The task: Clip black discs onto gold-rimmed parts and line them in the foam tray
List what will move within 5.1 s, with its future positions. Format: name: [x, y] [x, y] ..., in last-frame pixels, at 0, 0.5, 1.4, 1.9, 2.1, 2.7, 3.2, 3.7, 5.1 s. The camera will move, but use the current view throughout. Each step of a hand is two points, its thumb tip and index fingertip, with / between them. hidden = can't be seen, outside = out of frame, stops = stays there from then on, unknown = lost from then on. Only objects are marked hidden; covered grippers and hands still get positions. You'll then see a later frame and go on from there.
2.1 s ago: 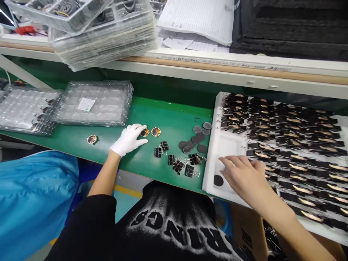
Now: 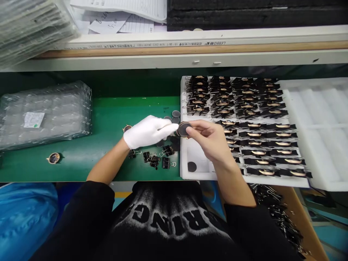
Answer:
gold-rimmed watch case: [183, 129] [196, 125] [185, 147] [182, 152] [192, 148] [191, 144] [191, 150] [196, 150] [189, 144]
black disc: [184, 129] [198, 125] [187, 148] [184, 154] [194, 150] [192, 147] [194, 153] [199, 152] [191, 146]
black binder clip: [169, 151] [168, 153] [176, 142] [176, 141] [176, 144] [180, 149] [181, 152] [188, 148] [200, 143]
black binder clip: [166, 162] [166, 162] [166, 162] [166, 162] [166, 162] [166, 162] [166, 162] [166, 162] [179, 141]
left hand: [177, 131]/[164, 139] [170, 147]/[157, 152] [172, 141]/[159, 148] [171, 148]/[162, 149] [171, 150]/[160, 152] [174, 156]/[156, 155] [180, 161]/[158, 155] [185, 144]/[169, 151] [175, 148]/[160, 151]
right hand: [186, 129]/[185, 125] [199, 124]/[196, 123] [189, 146]/[185, 141] [184, 154]/[183, 148] [193, 149]/[191, 143] [190, 146]/[187, 144] [193, 152]/[187, 149] [193, 151]/[191, 146] [188, 148]/[188, 142]

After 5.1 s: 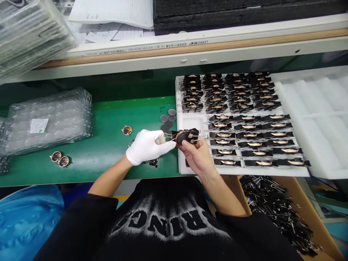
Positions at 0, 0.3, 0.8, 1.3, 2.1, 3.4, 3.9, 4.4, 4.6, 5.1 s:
gold-rimmed watch case: [183, 138] [182, 139] [185, 137] [189, 145] [196, 142] [194, 120] stops
gold-rimmed watch case: [127, 130] [127, 130] [127, 130] [127, 130] [127, 130] [127, 130] [129, 132] [132, 131] [132, 131] [147, 129]
black disc: [188, 162] [188, 162] [188, 162] [188, 162] [188, 162] [192, 163] [167, 144] [163, 142] [158, 138] [152, 130]
black binder clip: [193, 136] [192, 136] [194, 135] [197, 145] [204, 143] [201, 120] stops
black binder clip: [174, 136] [173, 138] [175, 139] [180, 144] [188, 139] [188, 120] stops
left hand: [170, 143]/[156, 146] [171, 144]/[161, 146] [170, 145]/[157, 150] [171, 133]/[174, 148] [192, 142]/[189, 136] [118, 126]/[119, 126] [129, 130]/[124, 131] [129, 130]/[125, 134] [132, 132]/[127, 133] [145, 125]/[144, 121]
right hand: [181, 141]/[182, 136] [181, 142]/[181, 137] [182, 142]/[184, 136] [184, 147]/[188, 141] [209, 148]/[211, 135] [193, 163]/[188, 162] [167, 144]/[166, 141] [163, 143]/[163, 140] [159, 141]/[158, 138] [158, 136]/[149, 134]

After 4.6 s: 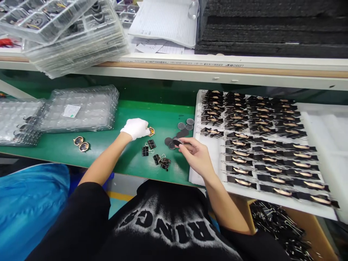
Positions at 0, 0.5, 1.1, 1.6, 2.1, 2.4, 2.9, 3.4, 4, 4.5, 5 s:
gold-rimmed watch case: [151, 131] [167, 131] [174, 139] [188, 140] [181, 143] [185, 142] [190, 138] [195, 140] [196, 143] [194, 144] [201, 145]
black disc: [177, 142] [174, 133] [176, 139] [189, 140] [182, 143] [186, 143] [191, 139] [196, 140] [197, 144] [195, 145] [203, 145]
black binder clip: [151, 144] [151, 144] [151, 144] [151, 144] [176, 138] [177, 140] [175, 142] [180, 143] [186, 146] [184, 147] [198, 153]
left hand: [149, 132]/[144, 132] [166, 128]/[165, 123] [179, 145]/[182, 133] [154, 142]/[139, 145] [177, 140]/[166, 147] [175, 144]/[168, 140] [180, 148]/[175, 139] [179, 147]/[166, 147] [186, 152]/[170, 150] [183, 151]/[172, 152] [161, 160]/[163, 159]
right hand: [179, 145]/[178, 142] [178, 140]/[171, 136] [178, 142]/[180, 131] [189, 140]/[187, 136] [182, 143]/[181, 139] [186, 143]/[186, 139] [192, 139]/[190, 136] [197, 139]/[198, 135] [197, 144]/[197, 139] [194, 146]/[195, 141] [204, 142]/[200, 142]

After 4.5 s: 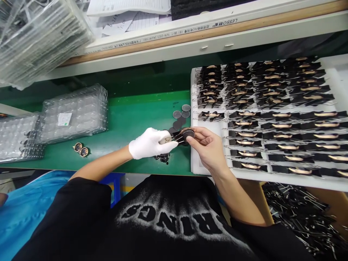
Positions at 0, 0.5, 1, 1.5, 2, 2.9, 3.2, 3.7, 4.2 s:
gold-rimmed watch case: [188, 134] [196, 133] [175, 144] [182, 149] [190, 147] [208, 122] [212, 122] [211, 125] [211, 125]
black disc: [188, 135] [197, 133] [175, 146] [183, 150] [190, 149] hidden hidden hidden hidden
black binder clip: [179, 138] [193, 143] [173, 152] [180, 156] [198, 150] [216, 122] [220, 123] [219, 126] [219, 126]
black binder clip: [158, 157] [159, 155] [175, 134] [176, 135] [179, 148] [200, 121] [205, 122] [203, 125] [203, 125]
left hand: [176, 143]/[166, 145] [158, 155]/[161, 153] [169, 138]/[167, 136] [169, 138]/[160, 142] [174, 149]/[158, 150] [201, 125]/[197, 118] [208, 126]/[201, 119] [158, 121]/[156, 112] [87, 146]/[75, 143]
right hand: [186, 136]/[189, 130] [197, 130]/[195, 130] [172, 146]/[169, 144] [179, 150]/[176, 146] [184, 150]/[181, 147] [217, 159]/[215, 153] [210, 160]/[207, 156] [193, 158]/[187, 153] [166, 160]/[160, 150]

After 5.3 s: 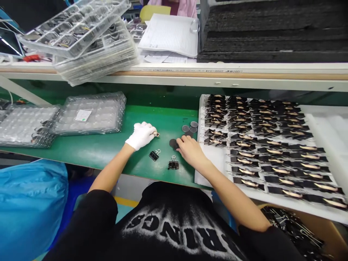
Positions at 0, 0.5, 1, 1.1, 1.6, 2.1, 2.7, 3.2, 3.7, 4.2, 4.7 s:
gold-rimmed watch case: [156, 134] [180, 137] [195, 140] [197, 141] [200, 145] [204, 146] [205, 147] [212, 145] [191, 154] [201, 155] [202, 160]
black disc: [179, 141] [181, 137] [194, 141] [196, 141] [198, 147] [201, 148] [203, 151] [212, 146] [190, 156] [199, 157] [200, 162]
black binder clip: [173, 165] [173, 165] [173, 165] [171, 163] [189, 139] [189, 143] [195, 151] [207, 152] [188, 160] [196, 160] [206, 162]
black binder clip: [154, 155] [154, 155] hidden hidden hidden hidden hidden [157, 154] [187, 147] [185, 148] [193, 158]
left hand: [155, 133]/[154, 134] [177, 131]/[178, 138] [181, 153]/[176, 148] [179, 160]/[171, 154] [189, 144]/[179, 149] [186, 149]/[176, 151] [191, 157]/[178, 157] [160, 153]/[156, 150] [183, 151]/[176, 148] [179, 146]/[168, 150] [187, 157]/[171, 156]
right hand: [180, 147]/[178, 144] [180, 139]/[185, 131] [193, 141]/[194, 139] [197, 141]/[197, 140] [199, 147]/[196, 145] [204, 147]/[200, 144] [201, 151]/[202, 147] [213, 142]/[207, 144] [188, 156]/[183, 154] [195, 157]/[191, 156] [192, 164]/[191, 165]

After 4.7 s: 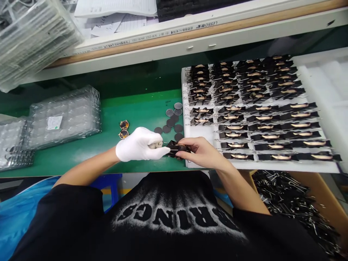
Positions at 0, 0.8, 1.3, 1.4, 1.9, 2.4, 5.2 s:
gold-rimmed watch case: [183, 149] [199, 142] [205, 141] [204, 136] [207, 127] [203, 129] hidden
black binder clip: [188, 149] [207, 142] [214, 142] [212, 136] [214, 127] [210, 130] hidden
black binder clip: [173, 149] [189, 140] [196, 141] [195, 135] [199, 126] [195, 129] hidden
left hand: [168, 148]/[151, 150] [186, 144]/[189, 138] [195, 144]/[191, 141] [194, 140]/[191, 134] [197, 131]/[190, 122] [139, 126]/[129, 116] unknown
right hand: [175, 154]/[175, 154] [197, 151]/[204, 126] [202, 149]/[211, 139] [213, 151]/[231, 135] [219, 158]/[218, 153] [186, 157]/[180, 152] [185, 164]/[185, 159]

